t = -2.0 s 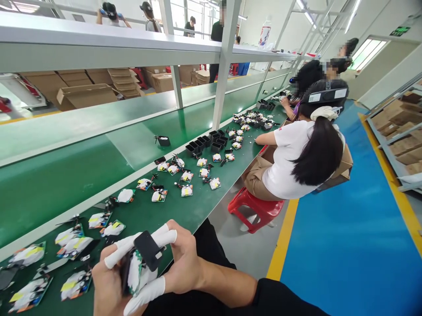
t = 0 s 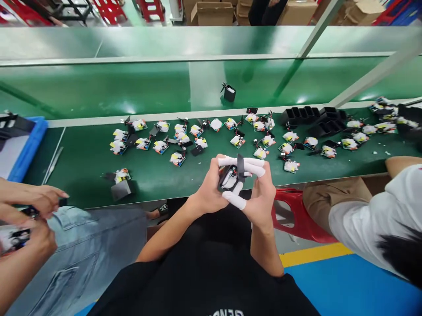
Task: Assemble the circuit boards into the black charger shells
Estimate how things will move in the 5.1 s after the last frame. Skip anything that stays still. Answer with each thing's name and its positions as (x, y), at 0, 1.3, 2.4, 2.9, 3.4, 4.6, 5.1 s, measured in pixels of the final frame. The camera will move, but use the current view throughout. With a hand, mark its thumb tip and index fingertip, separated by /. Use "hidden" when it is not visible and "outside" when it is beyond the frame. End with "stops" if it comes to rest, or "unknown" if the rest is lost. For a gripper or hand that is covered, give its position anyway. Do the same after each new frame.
black charger shell with circuit board: (233, 175) (220, 173) (212, 171) (211, 171) (203, 177) (206, 180) (204, 184)
left hand: (245, 189)/(234, 165) (216, 190)/(214, 160) (206, 180)/(203, 166) (205, 178)/(201, 165) (198, 170)/(203, 162) (204, 176)/(201, 171) (199, 187)/(201, 174)
right hand: (224, 189)/(240, 167) (217, 191)/(234, 165) (218, 179)/(221, 166) (217, 178)/(219, 167) (201, 190)/(209, 180) (207, 190)/(210, 184) (208, 190)/(214, 186)

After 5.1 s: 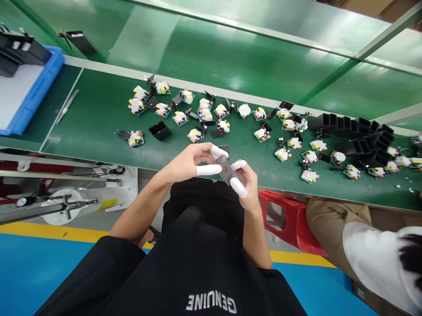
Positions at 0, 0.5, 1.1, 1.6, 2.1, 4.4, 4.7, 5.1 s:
black charger shell with circuit board: (226, 169) (213, 199) (200, 211) (196, 191) (214, 162) (221, 161) stops
left hand: (222, 171)/(224, 158) (205, 219)/(211, 187) (193, 222)/(196, 200) unknown
right hand: (229, 177)/(233, 174) (214, 213)/(222, 197) (201, 234)/(212, 209) (204, 200)/(209, 189) (217, 174)/(222, 173) (213, 163)/(225, 164) (229, 163)/(232, 162) (232, 161)/(232, 151)

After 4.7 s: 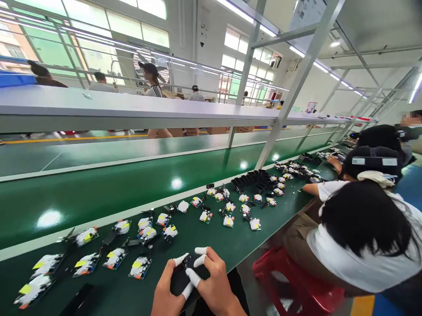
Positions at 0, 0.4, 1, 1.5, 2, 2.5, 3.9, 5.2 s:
black charger shell with circuit board: (184, 275) (184, 274) (181, 279) (189, 275) (186, 277) (193, 257) (196, 235) (220, 233)
left hand: (188, 279)/(181, 262) (187, 281)/(179, 263) (188, 280)/(185, 269) (191, 283)/(185, 276) (190, 283)/(188, 270) (167, 290)/(159, 278) (135, 301)/(141, 302) (134, 298)/(144, 313)
right hand: (189, 271)/(191, 266) (191, 267)/(187, 255) (190, 265)/(187, 265) (196, 269)/(190, 262) (190, 277)/(188, 273) (191, 262)/(190, 257) (190, 237)/(192, 230) (221, 224)/(217, 224)

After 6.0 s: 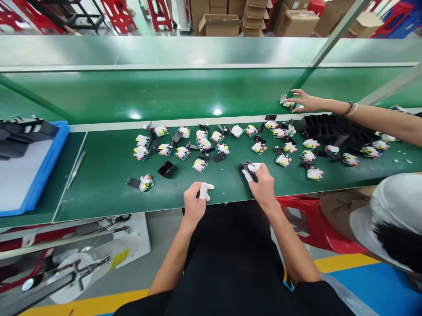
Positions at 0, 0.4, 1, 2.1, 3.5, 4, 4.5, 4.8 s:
black charger shell with circuit board: (249, 170) (231, 183) (217, 190) (217, 191) (204, 185) (210, 184) (210, 187) (216, 191)
left hand: (205, 184)/(210, 191) (228, 199)/(217, 176) (219, 196)/(218, 183) (225, 203)/(216, 188) (201, 185)/(210, 181) (202, 180)/(223, 178) (205, 183)/(216, 169) (209, 186)/(221, 172)
right hand: (245, 171)/(248, 170) (229, 188)/(241, 172) (221, 186)/(219, 180) (224, 203)/(224, 205) (230, 187)/(228, 177) (235, 181)/(229, 177) (233, 182)/(228, 178) (232, 183)/(228, 180)

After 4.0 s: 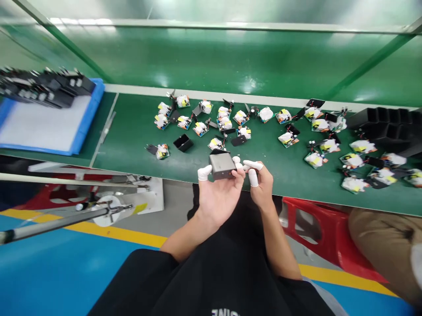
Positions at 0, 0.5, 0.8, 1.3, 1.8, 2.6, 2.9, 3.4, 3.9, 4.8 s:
black charger shell with circuit board: (222, 165) (219, 169) (224, 174) (216, 171) (212, 168) (211, 165) (201, 164) (206, 156) (212, 141) (189, 82)
left hand: (215, 159)/(238, 162) (217, 163)/(233, 151) (221, 168)/(238, 155) (222, 178)/(217, 160) (211, 173)/(216, 169) (211, 170)/(209, 173) (202, 168)/(198, 172) (194, 160)/(202, 151) (202, 137)/(210, 136) (188, 25)/(186, 48)
right hand: (251, 169)/(245, 163) (248, 169)/(243, 164) (246, 170)/(243, 166) (252, 170)/(245, 166) (250, 170)/(244, 166) (248, 171)/(244, 167) (248, 171)/(244, 167) (248, 171)/(243, 167) (247, 169)/(243, 166) (269, 166)/(260, 174)

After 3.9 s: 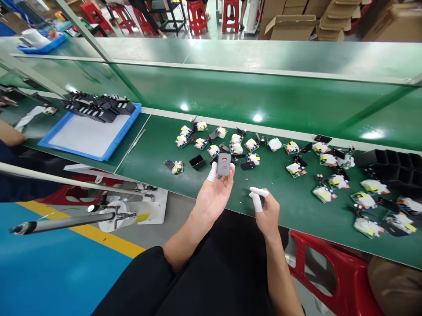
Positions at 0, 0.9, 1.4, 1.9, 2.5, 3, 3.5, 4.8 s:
black charger shell with circuit board: (224, 164) (212, 117) stops
circuit board with white padding: (253, 159) (253, 159) (253, 159) (253, 159) (258, 165) (259, 165) (259, 165) (332, 212)
empty black charger shell: hidden hidden (368, 159) (368, 159) (368, 159) (368, 159) (368, 159) (388, 153)
left hand: (216, 161)/(223, 160) (218, 82)/(213, 94) unknown
right hand: (254, 195)/(250, 190) (274, 195)/(266, 201) unknown

